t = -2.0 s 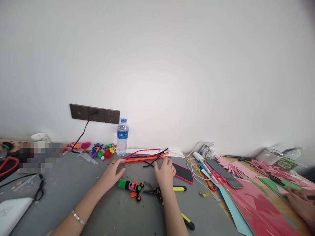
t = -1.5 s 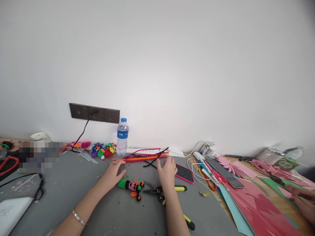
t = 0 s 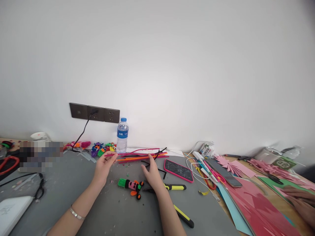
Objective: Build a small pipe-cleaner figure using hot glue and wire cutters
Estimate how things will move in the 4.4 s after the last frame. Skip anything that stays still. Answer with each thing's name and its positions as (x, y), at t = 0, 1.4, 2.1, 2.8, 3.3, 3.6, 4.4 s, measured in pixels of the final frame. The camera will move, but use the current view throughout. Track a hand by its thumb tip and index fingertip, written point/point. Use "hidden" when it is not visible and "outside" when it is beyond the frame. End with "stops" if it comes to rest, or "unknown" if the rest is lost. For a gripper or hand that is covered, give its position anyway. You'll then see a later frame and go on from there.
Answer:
pink pipe cleaner: (131, 155) (138, 155) (134, 190) (134, 191) (135, 179) (135, 172) (142, 169)
left hand: (117, 154)/(115, 155) (115, 152)/(117, 151) (131, 168)/(130, 169) (132, 171)/(130, 174) (129, 164)/(127, 167) (127, 161)/(125, 164) (133, 172)/(131, 176)
right hand: (144, 165)/(147, 154) (162, 153)/(158, 156) (133, 171)/(132, 180) (130, 178)/(131, 179) (132, 175)/(135, 187) (137, 169)/(140, 182) (145, 161)/(150, 175)

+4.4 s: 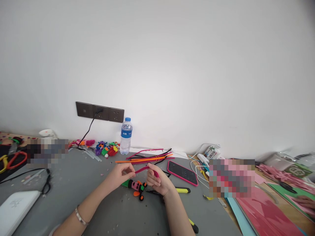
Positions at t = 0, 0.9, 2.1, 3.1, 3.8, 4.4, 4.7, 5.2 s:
yellow and black wire cutters: (179, 192) (168, 197) (148, 185) (147, 181) (178, 196) (174, 191) (170, 189) (178, 194)
pink pipe cleaner: (146, 169) (126, 146) (136, 154) (132, 158) (135, 165) (135, 169) stops
left hand: (136, 172)/(134, 176) (126, 158)/(125, 161) (127, 163)/(131, 163) (121, 162)/(128, 160) (127, 165)/(127, 170) (127, 168)/(128, 172) (126, 168)/(128, 170) (131, 168)/(133, 170)
right hand: (149, 162)/(154, 175) (178, 218)/(173, 189) (153, 188)/(142, 189) (148, 185)/(142, 188) (184, 209)/(181, 197) (169, 191)/(171, 180) (163, 183)/(164, 171) (136, 170)/(136, 172)

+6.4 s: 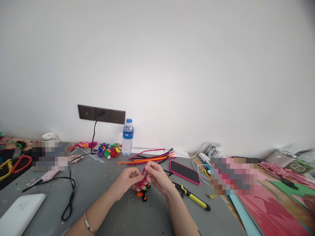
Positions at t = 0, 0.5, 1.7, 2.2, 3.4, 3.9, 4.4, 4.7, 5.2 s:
yellow and black wire cutters: (183, 192) (183, 192) (183, 192) (173, 187) (149, 187) (149, 184) (160, 182) (174, 190) (175, 193)
pink pipe cleaner: (143, 176) (142, 178) (142, 171) (134, 163) (134, 164) (135, 166) (131, 164) (126, 169) (128, 169)
left hand: (146, 175)/(141, 180) (147, 181)/(141, 181) (143, 176)/(141, 183) (137, 168)/(133, 174) (134, 167)/(134, 174) (134, 169)/(133, 174) (129, 167)/(130, 171) (124, 166)/(125, 165) (124, 172)/(124, 176)
right hand: (145, 166)/(147, 170) (144, 168)/(146, 171) (147, 162)/(150, 166) (166, 184)/(169, 176) (153, 194)/(142, 198) (150, 189)/(144, 195) (156, 188)/(154, 189) (170, 195)/(169, 188) (177, 203)/(177, 186)

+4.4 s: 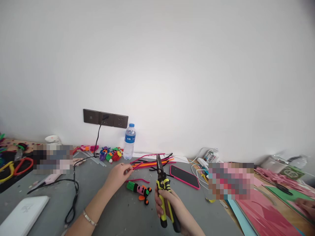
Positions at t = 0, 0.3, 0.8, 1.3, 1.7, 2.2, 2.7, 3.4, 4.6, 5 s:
yellow and black wire cutters: (163, 183) (176, 192) (177, 197) (182, 188) stops
pink pipe cleaner: (136, 166) (131, 172) (133, 170) stops
pink pipe cleaner piece: (138, 180) (138, 180) (140, 175) (144, 170) (144, 167) (146, 171) (145, 172) (146, 178) (146, 179) (147, 184)
left hand: (131, 170)/(132, 174) (126, 170)/(127, 169) (126, 175)/(126, 179) (131, 169)/(132, 173) (135, 168)/(134, 169) (144, 177)/(139, 182) (144, 182)/(143, 184) (145, 185)/(146, 194) (147, 187)/(146, 198) (148, 192)/(147, 203)
right hand: (158, 190)/(156, 192) (171, 198)/(170, 192) (178, 207)/(177, 190) (150, 166)/(149, 169) (143, 167)/(144, 173) (145, 166)/(145, 171) (144, 167)/(144, 172) (143, 170)/(146, 178) (142, 170)/(144, 177) (140, 172)/(145, 181)

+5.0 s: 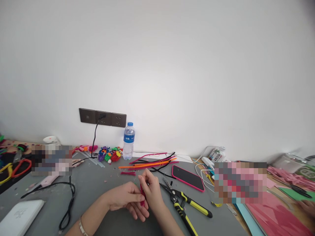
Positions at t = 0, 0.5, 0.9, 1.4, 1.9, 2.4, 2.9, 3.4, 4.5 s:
yellow and black wire cutters: (179, 200) (179, 200) (179, 200) (179, 200) (179, 200) (179, 200) (180, 203) (180, 219) (148, 187)
pink pipe cleaner piece: (142, 193) (141, 175) (144, 174) (146, 173) (144, 171) (137, 164) (135, 162) (136, 163) (133, 164)
left hand: (147, 197)/(146, 209) (142, 178)/(135, 191) (143, 178)/(137, 193) (143, 178)/(138, 192) (142, 174)/(139, 186) (136, 169)/(134, 180) (135, 166)/(134, 175) (135, 167)/(133, 178) (129, 167)/(128, 176)
right hand: (139, 175)/(144, 184) (142, 177)/(138, 173) (142, 175)/(142, 177) (146, 172)/(145, 175) (150, 169)/(149, 170) (167, 175)/(166, 176) (196, 232)/(191, 200) outside/(188, 211) (154, 184)/(141, 198)

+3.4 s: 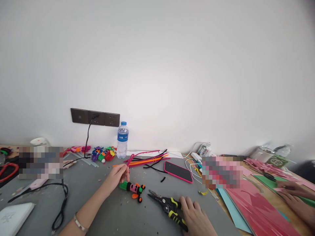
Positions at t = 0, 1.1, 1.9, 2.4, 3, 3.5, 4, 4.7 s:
yellow and black wire cutters: (170, 206) (139, 177) (155, 170) (168, 170) (167, 180) (173, 194) (170, 193) (171, 189)
pink pipe cleaner piece: (129, 161) (126, 162) (126, 160) (123, 172) (125, 174) (125, 174) (125, 169) (128, 163)
left hand: (129, 164)/(127, 175) (123, 164)/(122, 173) (121, 163)/(121, 171) (119, 171)/(121, 169) (121, 175)/(123, 175) (119, 173)/(122, 172) (121, 169)/(122, 171) (127, 165)/(124, 171)
right hand: (190, 229)/(178, 202) (146, 178)/(135, 192) (155, 174)/(149, 177) (168, 171)/(160, 169) (165, 186)/(167, 170) (177, 205)/(175, 187) (170, 198)/(170, 183) (151, 152)/(145, 152)

